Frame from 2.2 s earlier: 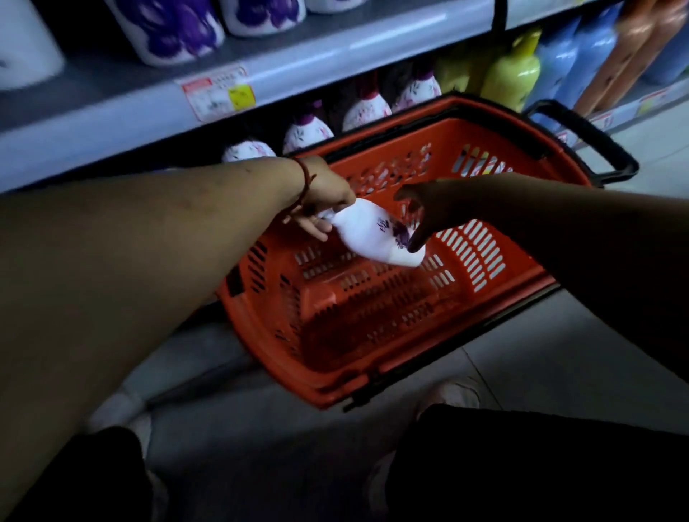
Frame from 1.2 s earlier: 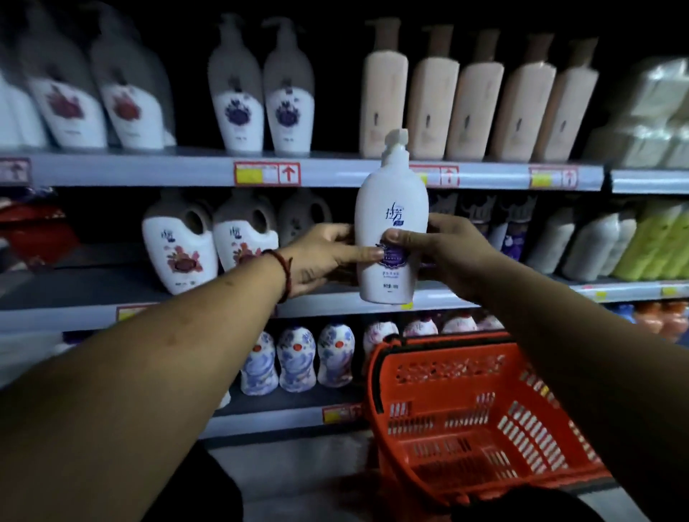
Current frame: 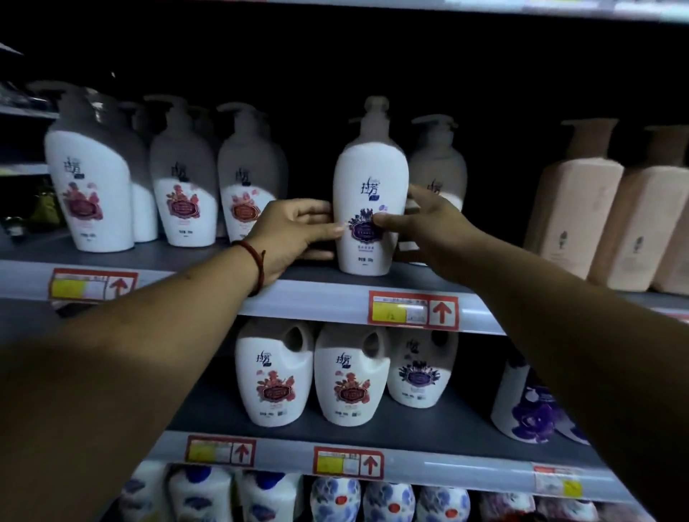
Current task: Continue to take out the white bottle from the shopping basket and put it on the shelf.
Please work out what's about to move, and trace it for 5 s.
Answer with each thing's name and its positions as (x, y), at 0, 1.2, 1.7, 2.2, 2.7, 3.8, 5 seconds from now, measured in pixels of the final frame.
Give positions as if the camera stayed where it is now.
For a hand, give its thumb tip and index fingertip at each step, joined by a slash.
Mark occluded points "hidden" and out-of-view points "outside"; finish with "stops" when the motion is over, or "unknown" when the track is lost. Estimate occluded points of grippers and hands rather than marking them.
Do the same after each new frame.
left hand: (343, 234)/(339, 213) (72, 226)/(32, 201) (111, 242)/(99, 220) (103, 239)/(102, 220) (116, 241)/(99, 214) (174, 235)/(172, 244) (222, 237)/(228, 221)
right hand: (374, 223)/(378, 205) (116, 242)/(130, 218) (107, 249)/(130, 230) (120, 253)/(137, 226) (122, 252)/(143, 226) (177, 251)/(192, 243) (266, 233)/(267, 241)

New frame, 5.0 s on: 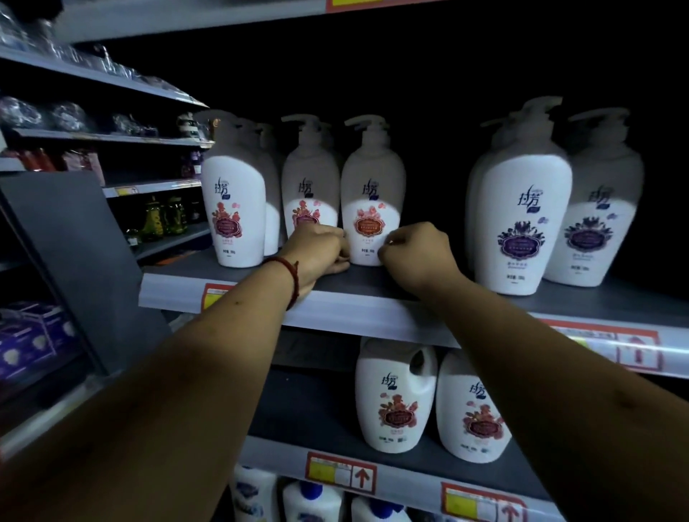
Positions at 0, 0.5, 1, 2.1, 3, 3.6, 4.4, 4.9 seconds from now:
white pump bottle with purple label: (522, 210) (522, 210) (510, 210) (503, 210) (507, 209) (506, 247) stops
left hand: (347, 253)/(354, 237) (393, 238)/(410, 219) (499, 246)/(493, 238) (512, 263)/(495, 242) (522, 263)/(468, 218) (519, 506)/(471, 425) (467, 440)/(445, 403) (446, 442)/(435, 407)
right hand: (392, 249)/(390, 257) (475, 232)/(455, 220) (527, 257)/(533, 256) (601, 250)/(584, 250) (578, 245)/(583, 223) (580, 510)/(585, 417) (495, 447)/(518, 426) (491, 446)/(511, 413)

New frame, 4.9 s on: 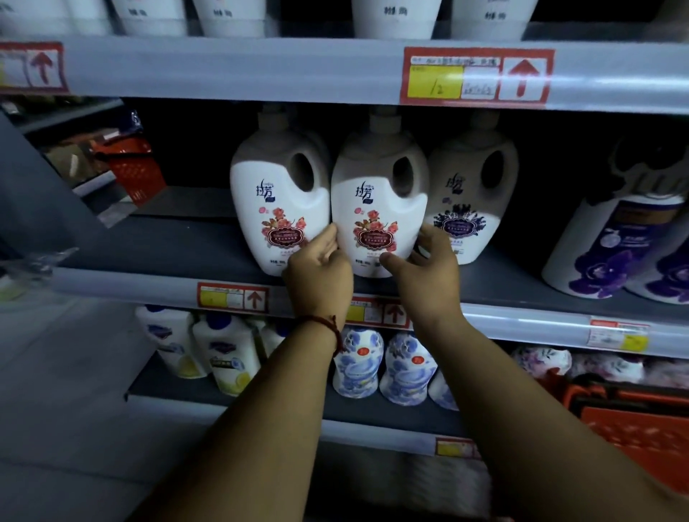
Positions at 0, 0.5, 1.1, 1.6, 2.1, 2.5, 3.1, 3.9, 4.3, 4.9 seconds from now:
left hand: (338, 257)/(331, 227) (262, 256)/(249, 233) (263, 255)/(253, 224) (279, 263)/(274, 226) (279, 264)/(274, 224) (290, 271)/(290, 237) (455, 267)/(460, 254) (451, 256)/(431, 227) (461, 291)/(449, 249) (588, 282)/(556, 239)
right hand: (383, 256)/(408, 225) (356, 252)/(348, 238) (307, 264)/(304, 262) (305, 263)/(307, 266) (301, 257)/(306, 260) (344, 252)/(355, 233) (479, 254)/(482, 243) (471, 248)/(474, 240) (534, 268)/(561, 233) (653, 306)/(684, 274)

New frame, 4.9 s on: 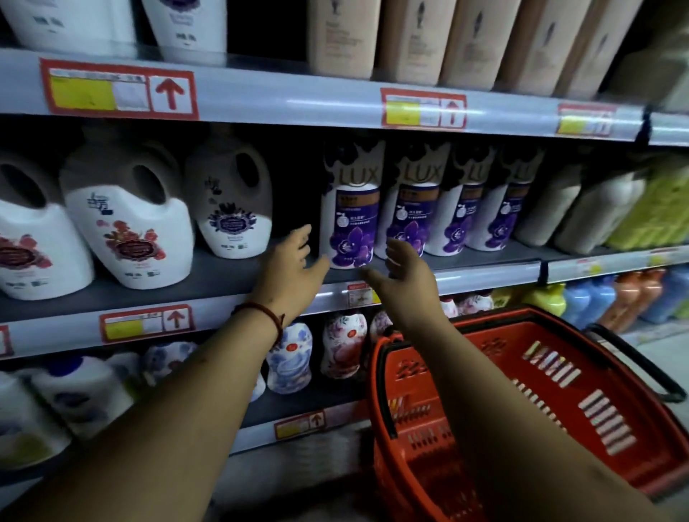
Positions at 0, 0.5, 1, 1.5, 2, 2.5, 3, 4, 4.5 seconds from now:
left hand: (326, 257)/(307, 226) (334, 250)/(327, 233) (342, 242)/(318, 225) (348, 243)/(331, 230) (401, 257)/(389, 231) (403, 266)/(391, 231) (413, 246)/(404, 223) (466, 251)/(439, 221) (456, 259)/(439, 225)
right hand: (364, 267)/(385, 240) (352, 248)/(367, 231) (368, 245)/(375, 225) (373, 250)/(383, 226) (413, 240)/(426, 223) (415, 243)/(423, 224) (427, 246)/(442, 225) (465, 236)/(465, 218) (470, 237)/(460, 217)

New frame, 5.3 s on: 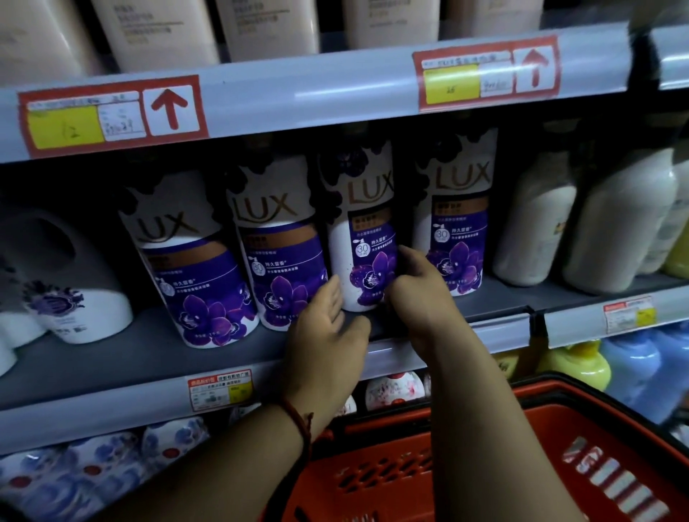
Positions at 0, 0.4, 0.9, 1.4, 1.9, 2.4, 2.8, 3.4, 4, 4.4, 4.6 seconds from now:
purple and white LUX bottle: (362, 226) (373, 232) stops
left hand: (357, 324)/(336, 273) (361, 329)/(360, 275) (360, 326)/(350, 275) (466, 293)/(434, 251) (487, 253)/(431, 236) (496, 251)/(465, 245) (496, 274)/(450, 257) (455, 327)/(434, 282) (331, 331)/(327, 291) (244, 339)/(240, 311) (252, 321)/(253, 286)
right hand: (390, 293)/(384, 250) (421, 310)/(409, 275) (430, 325)/(407, 282) (475, 284)/(480, 236) (454, 272)/(464, 249) (474, 280)/(477, 238) (479, 295)/(482, 252) (460, 316)/(482, 252) (434, 316)/(440, 275) (313, 326)/(319, 280) (295, 333)/(296, 287)

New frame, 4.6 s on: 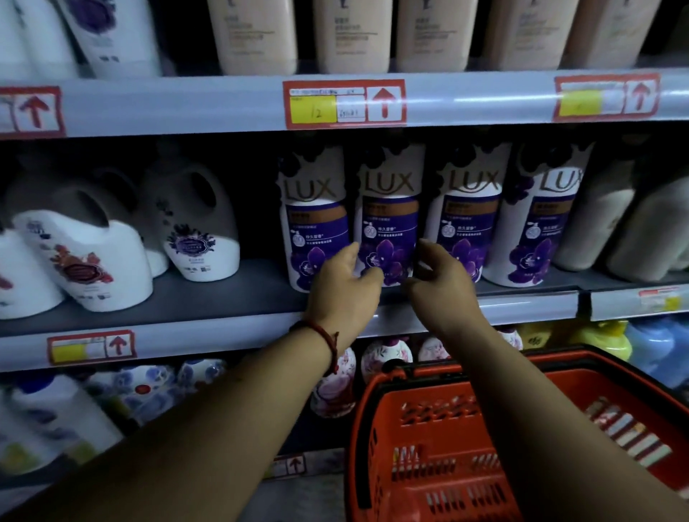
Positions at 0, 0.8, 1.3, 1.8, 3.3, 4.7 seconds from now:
left hand: (378, 271)/(365, 246) (375, 271)/(383, 255) (367, 288)/(372, 251) (373, 288)/(374, 252) (284, 266)/(276, 242) (288, 273)/(284, 244)
right hand: (407, 284)/(401, 250) (395, 272)/(393, 253) (408, 282)/(410, 251) (413, 283)/(411, 259) (302, 269)/(315, 248) (306, 286)/(327, 247)

